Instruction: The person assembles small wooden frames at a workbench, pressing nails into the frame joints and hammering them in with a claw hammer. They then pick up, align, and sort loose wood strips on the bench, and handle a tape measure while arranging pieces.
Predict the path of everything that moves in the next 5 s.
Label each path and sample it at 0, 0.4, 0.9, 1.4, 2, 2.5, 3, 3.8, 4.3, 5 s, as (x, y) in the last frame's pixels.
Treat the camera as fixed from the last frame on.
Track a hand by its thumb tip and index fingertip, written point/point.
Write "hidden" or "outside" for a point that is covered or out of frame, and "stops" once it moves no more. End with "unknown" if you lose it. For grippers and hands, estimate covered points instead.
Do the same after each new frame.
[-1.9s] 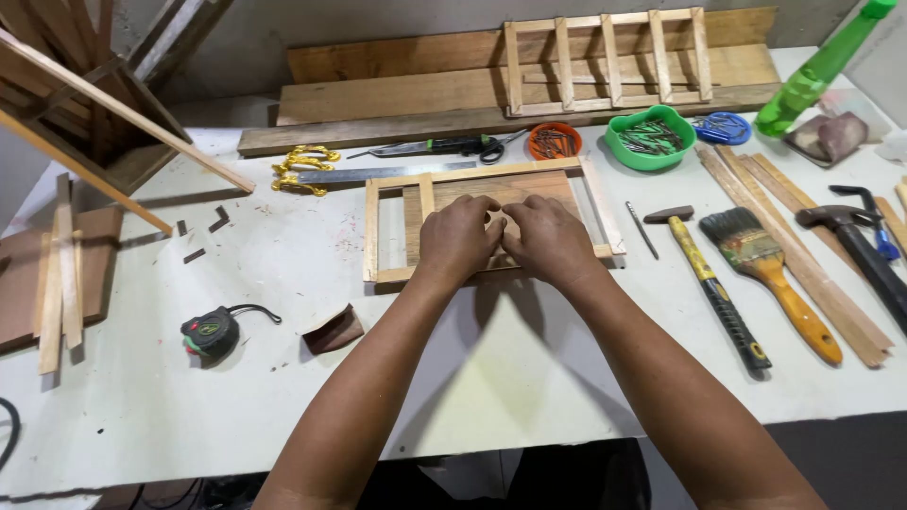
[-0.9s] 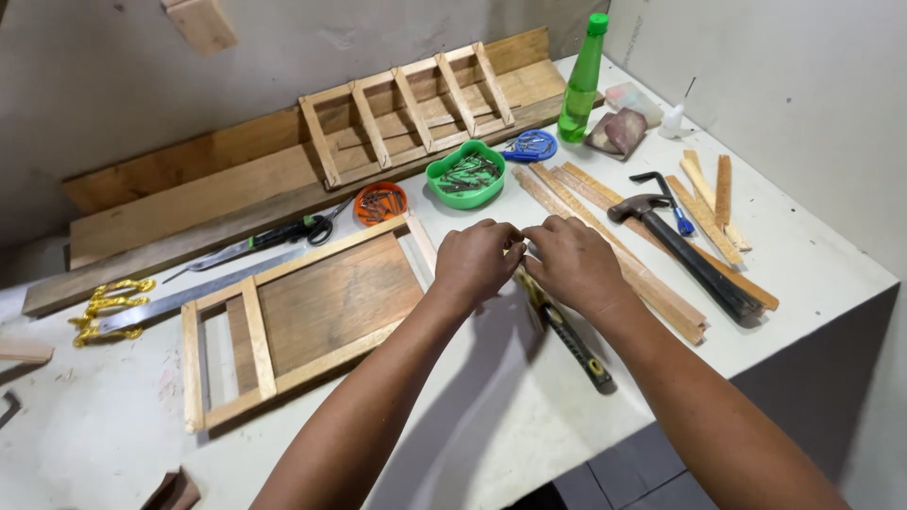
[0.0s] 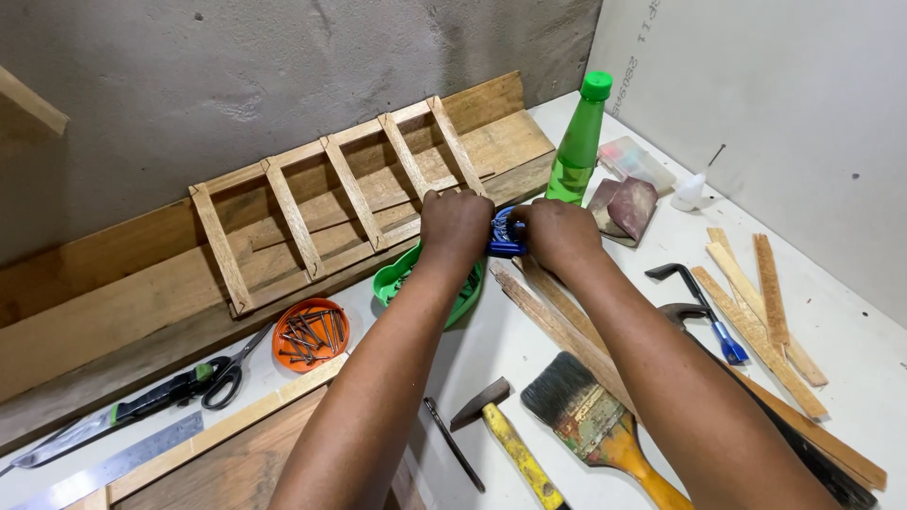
small metal nail: hidden hidden hidden hidden hidden hidden hidden hidden (517, 219) (445, 301)
left hand: (475, 219)/(479, 224) (479, 220)/(482, 223) (506, 232)/(507, 219) (495, 220)/(496, 222) (494, 221)/(496, 224) (500, 219)/(506, 216) (502, 219)/(506, 216) (506, 216)/(502, 212) (515, 215)/(514, 218) (446, 306)/(436, 284)
right hand: (530, 238)/(511, 222) (529, 233)/(530, 228) (523, 225)/(534, 226) (532, 243)/(520, 227) (530, 236)/(534, 234) (538, 237)/(535, 229) (538, 227)/(534, 222) (530, 225)/(530, 222) (529, 225)/(525, 219) (462, 323)/(454, 308)

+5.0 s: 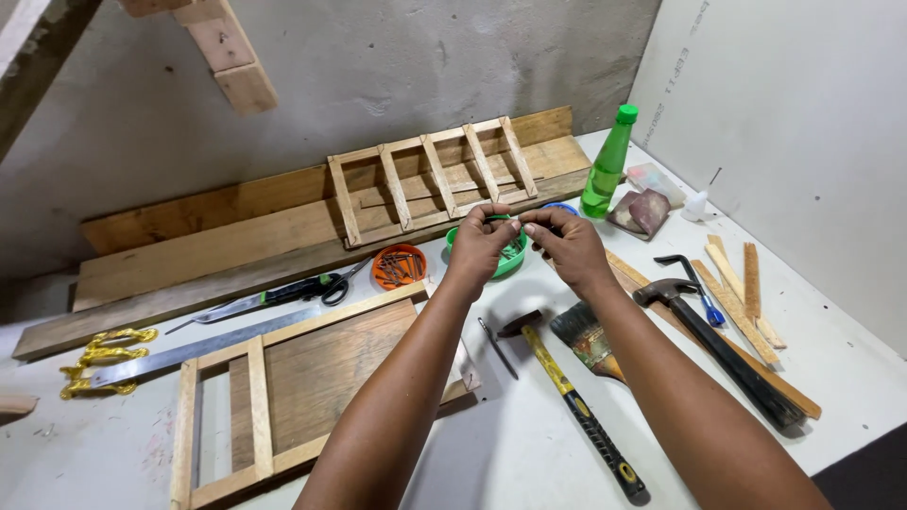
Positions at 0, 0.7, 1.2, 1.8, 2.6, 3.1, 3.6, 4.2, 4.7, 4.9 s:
small metal nail: (516, 218) (418, 250) (282, 295) (272, 325) (258, 331) (255, 332) (254, 332) (255, 350) stops
left hand: (516, 223)/(509, 211) (426, 253)/(412, 237) (275, 300)/(273, 283) (270, 343)/(263, 324) (274, 341)/(267, 326) (275, 341)/(266, 328) (271, 341)/(265, 325) (261, 335)/(247, 308) (369, 345)/(368, 333) (464, 353)/(464, 341)
right hand: (527, 229)/(522, 222) (434, 254)/(432, 250) (296, 287)/(297, 291) (279, 318)/(288, 313) (261, 326)/(266, 317) (259, 329)/(262, 319) (258, 332)/(257, 323) (266, 332)/(267, 320) (378, 353)/(379, 338) (470, 360)/(472, 343)

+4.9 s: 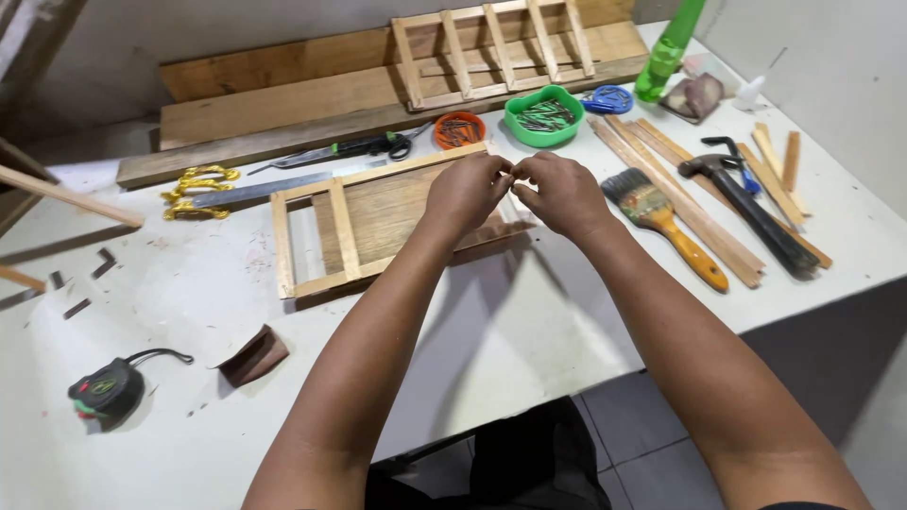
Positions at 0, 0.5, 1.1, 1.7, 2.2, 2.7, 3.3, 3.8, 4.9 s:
small hammer with yellow and black handle: (609, 236) (618, 264) (545, 188) (369, 176) (362, 166) (354, 174) (350, 166) (353, 172) (365, 174)
left hand: (510, 181)/(509, 175) (586, 195)/(592, 186) (535, 160)/(529, 144) (336, 170)/(324, 133) (336, 203)/(310, 174) (344, 199)/(321, 178) stops
right hand: (515, 189)/(517, 177) (604, 228)/(601, 208) (541, 186)/(541, 161) (364, 191)/(359, 164) (353, 175)/(350, 156) (349, 184)/(342, 160) (344, 177)/(334, 151) (349, 185)/(342, 159) (355, 183)/(351, 160)

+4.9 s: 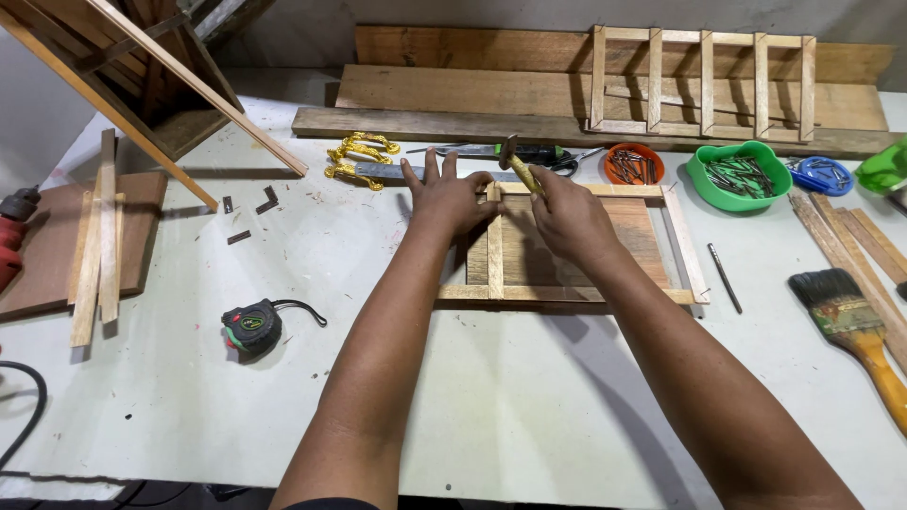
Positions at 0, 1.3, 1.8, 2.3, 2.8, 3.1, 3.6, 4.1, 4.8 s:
small hammer with yellow and black handle: (531, 181) (739, 271) (746, 244) (778, 312) stops
left hand: (507, 211)/(491, 180) (717, 234)/(727, 235) (724, 240)/(728, 230) (698, 238)/(698, 230) (822, 233)/(822, 222) (851, 190)/(856, 183) (820, 155)/(812, 160) (833, 149)/(829, 151) (864, 147)/(846, 149)
right hand: (535, 195)/(536, 168) (761, 288)/(776, 271) (746, 272)/(759, 251) (710, 260)/(722, 233) (843, 237)/(854, 227) (882, 199)/(890, 190) (857, 169)/(845, 165) (853, 175)/(860, 165) (874, 155)/(875, 157)

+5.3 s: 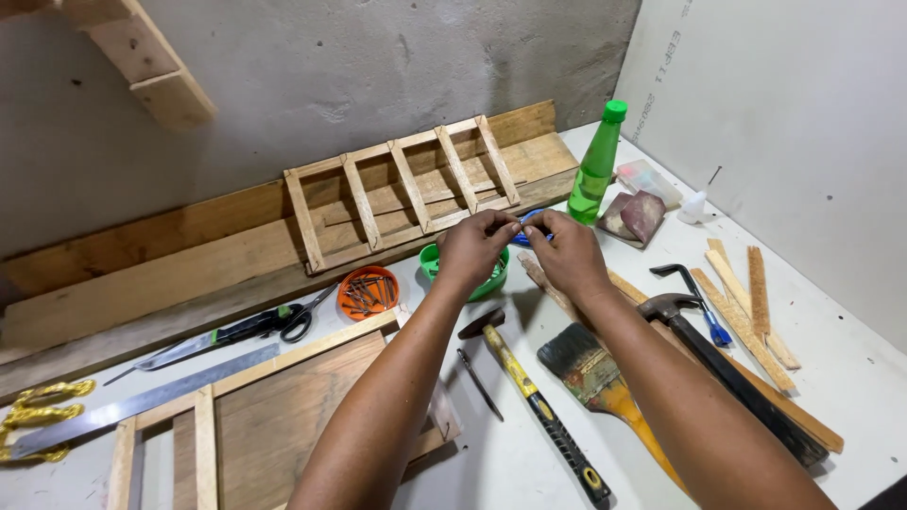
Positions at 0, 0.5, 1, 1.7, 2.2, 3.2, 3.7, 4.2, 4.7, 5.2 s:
small metal nail: (522, 227) (455, 288) (344, 357) (231, 479) outside outside stops
left hand: (519, 226)/(512, 223) (450, 300)/(444, 297) (320, 386)/(318, 378) outside outside outside outside outside outside outside/(291, 486)
right hand: (528, 230)/(530, 225) (452, 304)/(454, 287) (325, 389)/(322, 353) outside/(200, 499) outside outside outside outside outside outside/(296, 500)

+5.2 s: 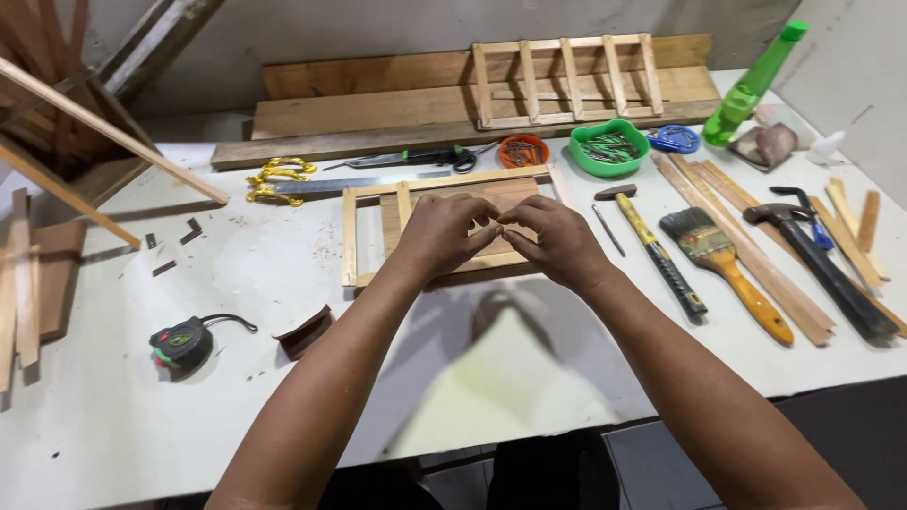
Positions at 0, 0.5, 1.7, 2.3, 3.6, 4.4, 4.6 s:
small hammer with yellow and black handle: (656, 249) (656, 249) (640, 220) (456, 233) (429, 244) (419, 239) (426, 255)
left hand: (497, 229)/(494, 220) (624, 215)/(619, 206) (582, 181)/(586, 172) (417, 256)/(405, 207) (407, 283)/(401, 267) (409, 288)/(402, 268) (409, 291)/(400, 269)
right hand: (505, 236)/(504, 220) (630, 221)/(631, 206) (607, 199)/(602, 172) (452, 242)/(458, 229) (429, 253)/(430, 239) (421, 249)/(422, 236) (426, 265)/(436, 257)

